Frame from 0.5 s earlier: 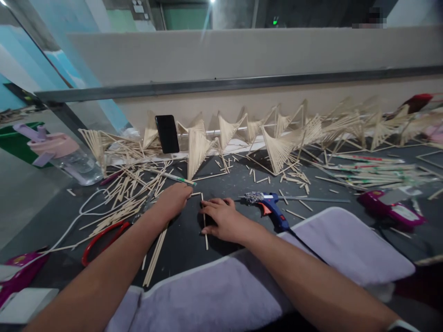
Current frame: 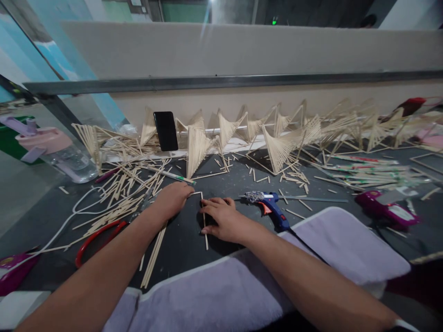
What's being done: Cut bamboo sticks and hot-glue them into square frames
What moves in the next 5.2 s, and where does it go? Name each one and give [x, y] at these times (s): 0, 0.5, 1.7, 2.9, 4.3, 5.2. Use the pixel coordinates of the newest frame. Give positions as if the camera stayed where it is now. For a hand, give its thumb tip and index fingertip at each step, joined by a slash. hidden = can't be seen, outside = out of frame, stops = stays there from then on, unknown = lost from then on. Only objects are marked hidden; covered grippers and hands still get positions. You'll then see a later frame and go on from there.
blue hot glue gun: [269, 202] [269, 202] [267, 201] [240, 186] [237, 194] [237, 194]
left hand: [190, 195]/[193, 194] [191, 195]/[193, 195] [187, 194]/[192, 193] [194, 194]/[196, 194] [198, 193]/[199, 194] [199, 193]/[199, 194]
right hand: [204, 233]/[200, 213] [205, 232]/[200, 213] [269, 210]/[279, 216] [235, 200]/[230, 199] [228, 202]/[232, 211] [228, 201]/[231, 208]

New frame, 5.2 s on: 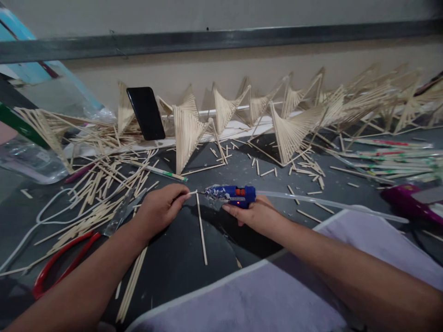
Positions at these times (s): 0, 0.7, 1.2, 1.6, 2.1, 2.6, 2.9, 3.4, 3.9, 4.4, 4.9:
thin bamboo stick: [191, 193] [191, 192] [192, 196] [192, 195] [192, 196] [191, 196] [189, 193] [186, 194] [186, 196] [183, 192] [182, 191]
blue hot glue gun: [237, 196] [241, 193] [241, 194] [241, 194] [239, 195] [237, 196] [240, 194] [264, 179] [271, 191] stops
left hand: [187, 196]/[189, 196] [189, 196]/[189, 195] [189, 199]/[191, 198] [187, 198]/[189, 196] [187, 199]/[190, 198] [186, 201]/[188, 199] [185, 197]/[186, 195] [184, 197]/[184, 198] [183, 197]/[183, 199] [182, 195]/[181, 196] [181, 194]/[180, 195]
right hand: [225, 207]/[229, 212] [229, 204]/[238, 220] [229, 205]/[238, 221] [228, 205]/[237, 221] [228, 207]/[236, 222] [227, 209]/[236, 221] [229, 205]/[238, 215] [252, 188]/[247, 197] [264, 189]/[263, 191] [217, 226]/[224, 224] [208, 222]/[210, 220]

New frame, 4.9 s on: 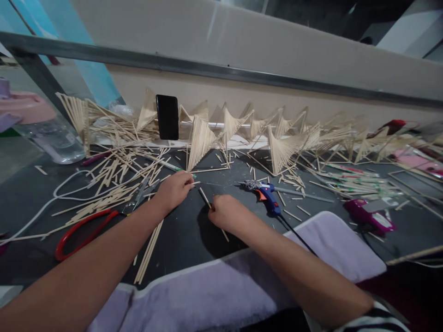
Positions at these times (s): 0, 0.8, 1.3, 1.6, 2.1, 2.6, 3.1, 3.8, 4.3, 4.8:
right hand: [215, 210]/[215, 210] [217, 205]/[214, 204] [218, 206]/[210, 195] [217, 206]/[208, 196] stops

